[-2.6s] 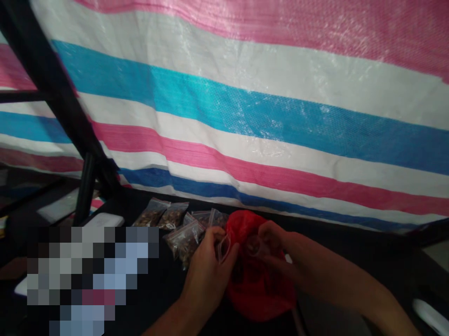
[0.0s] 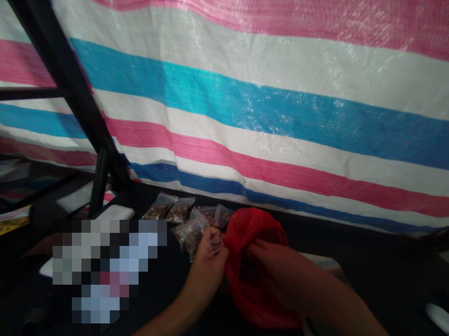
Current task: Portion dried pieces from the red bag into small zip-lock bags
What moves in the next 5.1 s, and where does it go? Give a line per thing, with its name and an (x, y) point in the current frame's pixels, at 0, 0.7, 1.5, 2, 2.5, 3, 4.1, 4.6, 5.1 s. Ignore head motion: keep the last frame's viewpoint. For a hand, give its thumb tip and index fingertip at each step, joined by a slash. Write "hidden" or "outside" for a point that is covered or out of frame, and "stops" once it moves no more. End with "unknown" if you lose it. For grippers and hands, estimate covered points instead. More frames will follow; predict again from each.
red plastic bag: (257, 265) (263, 256) (263, 256) (263, 256) (263, 256) (263, 256) (263, 256) (267, 256) (263, 255)
small clear plastic cup: hidden hidden (257, 261) (259, 250) (243, 264) (239, 268) (268, 245) hidden hidden
small zip-lock bag: (216, 246) (232, 274) (224, 263) (223, 258) (230, 267) (230, 270) (224, 262) (227, 261) (222, 253)
left hand: (231, 244)/(223, 244) (231, 289)/(234, 268) (237, 267)/(228, 254) (236, 253)/(239, 246) (238, 267)/(241, 253) (243, 275)/(249, 257) (241, 250)/(239, 253) (243, 274)/(244, 258) (243, 267)/(236, 253)

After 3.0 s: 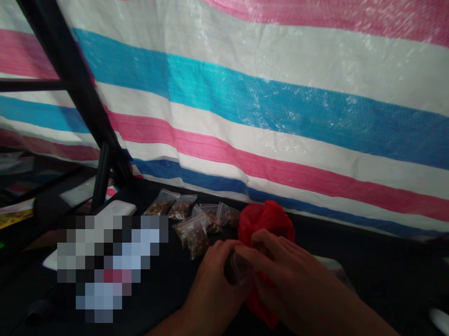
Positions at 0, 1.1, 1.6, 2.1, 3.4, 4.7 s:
small clear plastic cup: (241, 266) (271, 245) hidden hidden (255, 253) (264, 271)
small zip-lock bag: (232, 268) (226, 260) (229, 259) (224, 250) (231, 260) (239, 305)
left hand: (245, 273)/(251, 255) (243, 248)/(242, 251) (245, 272)/(247, 256) (245, 265)/(238, 251) (247, 258)/(246, 254) (251, 292)/(241, 281)
right hand: (267, 274)/(235, 257) (279, 250)/(261, 251) (272, 254)/(262, 254) (268, 257)/(256, 252) (272, 268)/(258, 260) (274, 284)/(261, 278)

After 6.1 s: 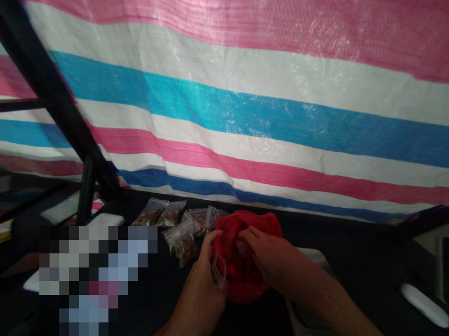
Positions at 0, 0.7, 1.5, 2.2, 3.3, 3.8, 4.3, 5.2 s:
red plastic bag: (247, 256) (241, 252) (243, 265) (242, 266) (244, 265) (246, 265) (245, 265) (249, 266)
small clear plastic cup: (243, 246) (237, 248) (230, 250) (233, 253) (233, 254) (237, 255) (239, 249) (239, 250)
small zip-lock bag: (219, 271) (212, 261) (210, 257) (208, 255) (204, 251) (203, 249) (207, 254) (209, 252)
left hand: (233, 271)/(225, 232) (223, 270)/(218, 230) (222, 260)/(218, 224) (219, 264)/(220, 227) (218, 257)/(218, 231) (220, 255)/(217, 231) (217, 260)/(221, 231) (219, 264)/(222, 230)
right hand: (257, 249)/(238, 244) (242, 242)/(229, 235) (243, 247)/(231, 243) (239, 257)/(230, 250) (242, 259)/(237, 248) (242, 259)/(235, 251) (254, 257)/(244, 247) (244, 257)/(236, 249)

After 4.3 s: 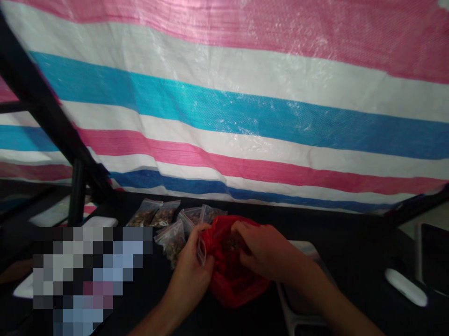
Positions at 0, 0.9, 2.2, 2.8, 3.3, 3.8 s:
red plastic bag: (236, 259) (240, 260) (242, 248) (239, 241) stops
small clear plastic cup: (232, 245) (232, 246) hidden (215, 254) (247, 230) (251, 246)
small zip-lock bag: (201, 251) (203, 250) (204, 249) (209, 259) (207, 254) (212, 261)
left hand: (211, 257)/(214, 229) (213, 261)/(215, 227) (219, 245)/(215, 235) (222, 253)/(222, 239) (220, 247)/(218, 240) (222, 256)/(224, 242)
right hand: (246, 252)/(237, 243) (237, 252)/(230, 245) unknown

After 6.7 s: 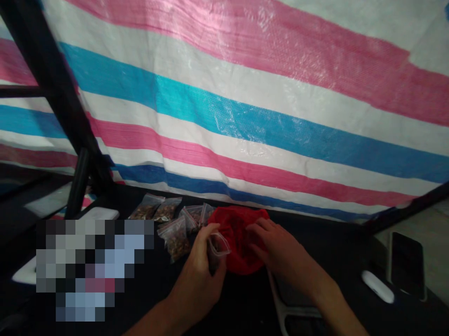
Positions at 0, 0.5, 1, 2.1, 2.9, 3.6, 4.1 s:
small zip-lock bag: (217, 250) (218, 251) (226, 249) (226, 248) (231, 253) (227, 256) (184, 250)
left hand: (218, 253)/(219, 226) (223, 257)/(219, 225) (228, 238)/(230, 240) (223, 237)/(224, 242) (229, 245)/(231, 248) (216, 254)/(220, 248) (215, 267)/(228, 275)
right hand: (253, 245)/(242, 235) (228, 257)/(225, 260) (237, 239)/(240, 231) (268, 223)/(248, 214) (236, 244)/(237, 235) (235, 243)/(239, 232) (213, 215)/(203, 208)

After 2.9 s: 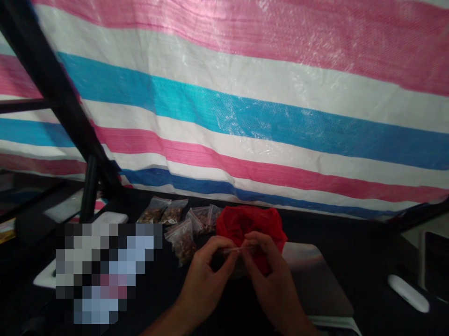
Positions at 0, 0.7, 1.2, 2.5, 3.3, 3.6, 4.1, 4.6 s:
red plastic bag: (251, 235) (251, 235) (249, 246) (247, 274) (248, 287) stops
small zip-lock bag: (238, 261) (233, 267) (187, 261) (187, 261) (212, 251) (221, 248) (312, 272) (311, 273)
small zip-lock bag of dried pieces: (214, 215) (214, 215) (213, 217) (221, 218) (229, 224) stops
left hand: (236, 250)/(239, 253) (223, 260)/(227, 255) (222, 275)/(236, 283) (247, 300)/(259, 304) (200, 232)/(207, 225) (202, 246)/(206, 255) (236, 278)/(238, 289) (264, 330)/(267, 328)
right hand: (244, 250)/(244, 240) (242, 248)/(246, 237) (219, 219)/(208, 212) (222, 224)/(218, 216) (244, 227)/(237, 217) (223, 282)/(224, 232) (316, 273)/(313, 247) (316, 246)/(316, 246)

